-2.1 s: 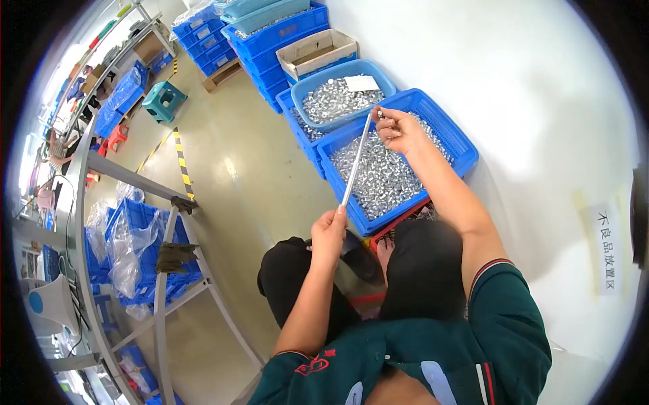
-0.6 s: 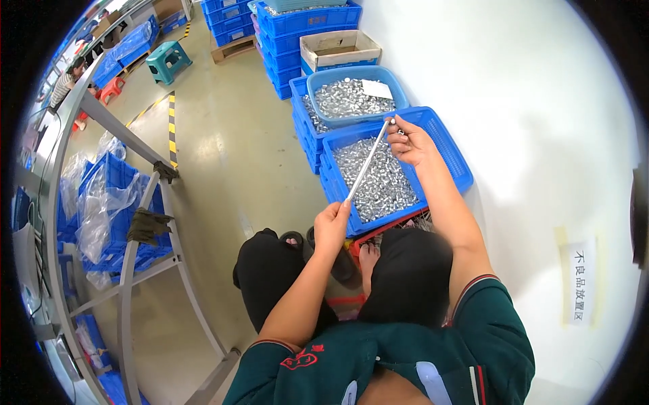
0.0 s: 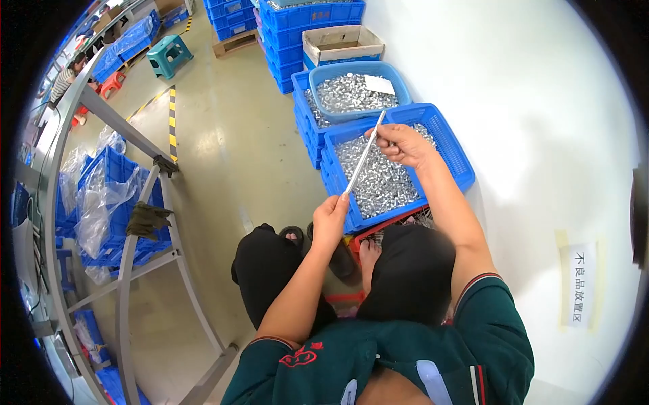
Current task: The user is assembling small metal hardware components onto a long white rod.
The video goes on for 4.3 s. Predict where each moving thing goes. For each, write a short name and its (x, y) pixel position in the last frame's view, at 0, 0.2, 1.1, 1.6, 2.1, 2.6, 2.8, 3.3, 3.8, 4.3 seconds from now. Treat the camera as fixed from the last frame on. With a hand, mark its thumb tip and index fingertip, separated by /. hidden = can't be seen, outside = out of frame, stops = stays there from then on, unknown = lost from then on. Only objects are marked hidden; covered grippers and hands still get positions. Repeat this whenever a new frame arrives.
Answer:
long silver-white rod: (365, 153) (358, 151) (365, 152) (374, 160) (360, 150) (369, 156) (374, 160) (372, 162) (374, 158) (378, 160)
handful of small metal nuts: (390, 144) (393, 146) (409, 123) (414, 131) (387, 155) (410, 125) stops
right hand: (382, 125)/(373, 134) (381, 131)/(370, 138) (410, 110)/(400, 110) (408, 111)/(403, 121) (371, 143)/(364, 147) (413, 108)/(406, 117) (410, 109)/(406, 117) (398, 115)/(403, 119) (405, 113)/(401, 116) (406, 113)/(404, 117)

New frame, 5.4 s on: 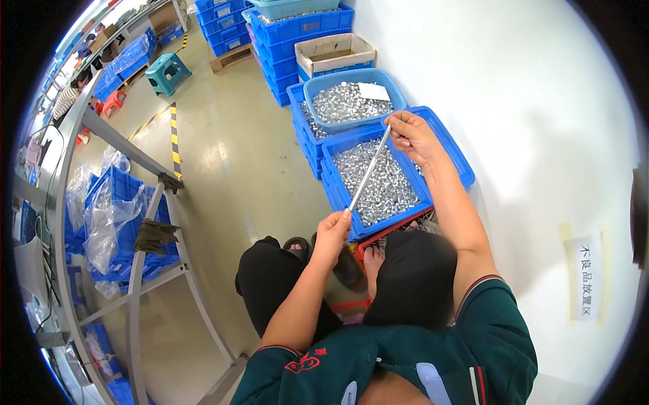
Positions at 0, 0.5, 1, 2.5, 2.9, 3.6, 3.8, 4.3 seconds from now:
long silver-white rod: (370, 167) (358, 162) (353, 160) (355, 162) (363, 167) (358, 163) (357, 163) (369, 170)
handful of small metal nuts: (400, 135) (383, 161) (385, 158) (391, 150) (396, 137) (378, 162) (390, 153) (399, 137)
left hand: (347, 210)/(348, 226) (342, 207)/(343, 224) (339, 206)/(341, 223) (335, 205)/(336, 221) (339, 209)/(339, 225) (337, 207)/(339, 222) (336, 206)/(339, 222) (341, 212)/(341, 227)
right hand: (392, 119)/(389, 123) (368, 151)/(359, 152) (382, 147)/(378, 151) (382, 138)/(376, 139) (396, 118)/(388, 129) (363, 152)/(360, 159) (381, 143)/(372, 140) (399, 117)/(393, 128)

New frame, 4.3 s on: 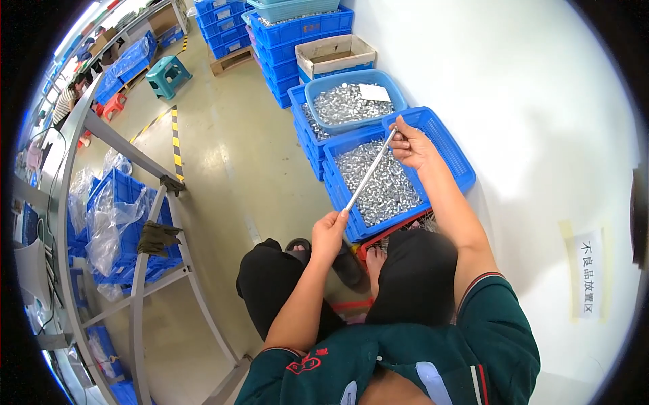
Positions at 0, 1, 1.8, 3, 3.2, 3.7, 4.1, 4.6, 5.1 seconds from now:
long silver-white rod: (371, 170) (361, 165) (368, 166) (365, 167) (369, 169) (366, 169) (357, 164) (361, 168) (370, 171)
handful of small metal nuts: (401, 137) (393, 144) (398, 133) (399, 133) (399, 132) (395, 141) (388, 151) (390, 143) (398, 140)
right hand: (400, 117)/(394, 128) (387, 129)/(380, 136) (397, 118)/(389, 123) (399, 118)/(390, 126) (401, 115)/(392, 124) (389, 121)/(379, 136) (384, 147)/(380, 140) (390, 133)/(387, 132) (399, 120)/(395, 130)

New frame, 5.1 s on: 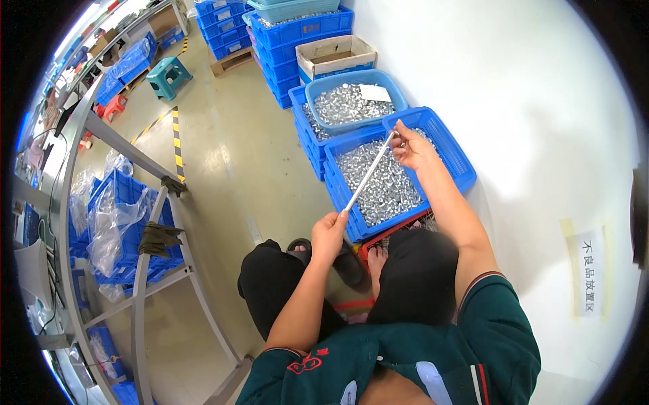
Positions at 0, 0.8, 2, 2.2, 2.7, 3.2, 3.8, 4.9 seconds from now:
long silver-white rod: (370, 171) (370, 172) (361, 166) (362, 165) (371, 171) (359, 165) (370, 173) (371, 166)
handful of small metal nuts: (399, 140) (399, 138) (393, 143) (392, 141) (402, 136) (386, 146) (402, 140) hidden
left hand: (343, 212)/(342, 226) (343, 213)/(340, 226) (339, 209)/(339, 223) (339, 209)/(338, 224) (344, 212)/(343, 224) (338, 209)/(340, 222) (343, 213)/(342, 226) (343, 184)/(348, 210)
right hand: (399, 120)/(395, 130) (391, 121)/(393, 133) (389, 134)/(384, 132) (393, 127)/(387, 130) (401, 118)/(395, 129) (386, 127)/(372, 132) (396, 126)/(397, 132) (380, 184)/(372, 174)

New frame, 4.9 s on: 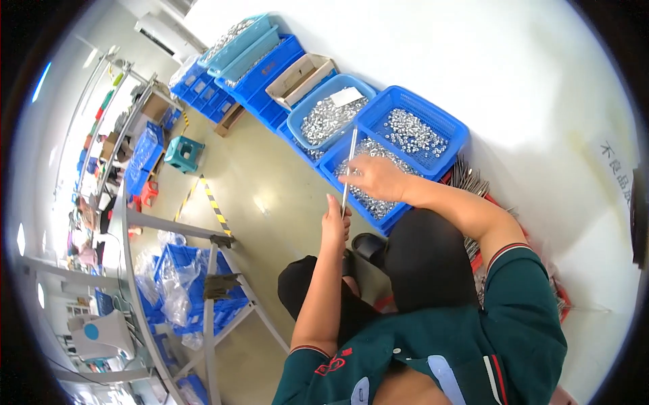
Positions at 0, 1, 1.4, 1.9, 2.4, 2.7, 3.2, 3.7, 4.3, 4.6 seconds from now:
long silver-white rod: (349, 170) (363, 190) (336, 156) (324, 158) (320, 161) (323, 161) (326, 161) (324, 168) (332, 175) (334, 174)
handful of small metal nuts: hidden hidden hidden hidden (369, 178) (374, 174) (368, 156) (357, 134) (359, 137) (361, 138)
left hand: (330, 196)/(346, 215) (349, 218)/(351, 233) (328, 199)/(333, 214) (321, 202)/(326, 217) (318, 206)/(323, 219) unknown
right hand: (359, 183)/(346, 178) (400, 130)/(397, 128) (373, 184)/(372, 174) (363, 197)/(359, 183) (361, 169)/(363, 174) (371, 160)/(365, 168) (359, 141)/(356, 150) (347, 123)/(342, 129) (347, 125)/(342, 131) (347, 128)/(342, 136)

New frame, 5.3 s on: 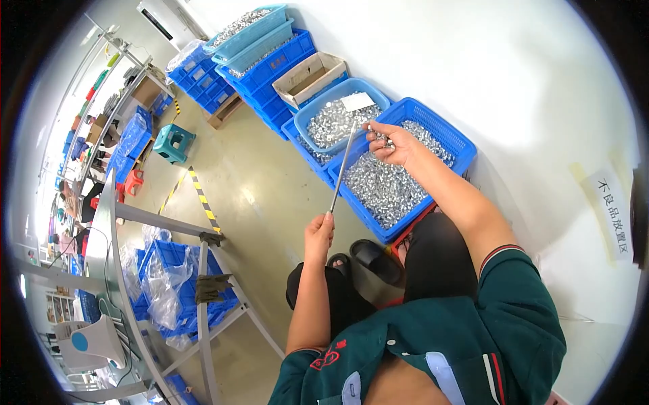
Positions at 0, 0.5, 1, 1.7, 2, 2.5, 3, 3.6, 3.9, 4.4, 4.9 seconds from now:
handful of small metal nuts: (381, 139) (380, 142) (372, 151) (377, 146) (380, 141) (380, 143) (377, 144) (374, 151) (381, 142) stops
right hand: (372, 123)/(366, 128) (366, 123)/(360, 128) (356, 136)/(350, 140) (367, 136)/(360, 141) (370, 129)/(364, 134) (368, 128)/(364, 134) (365, 128)/(360, 135) (361, 140)/(354, 148) (370, 130)/(363, 132) (373, 125)/(365, 126) (369, 128)/(363, 133)

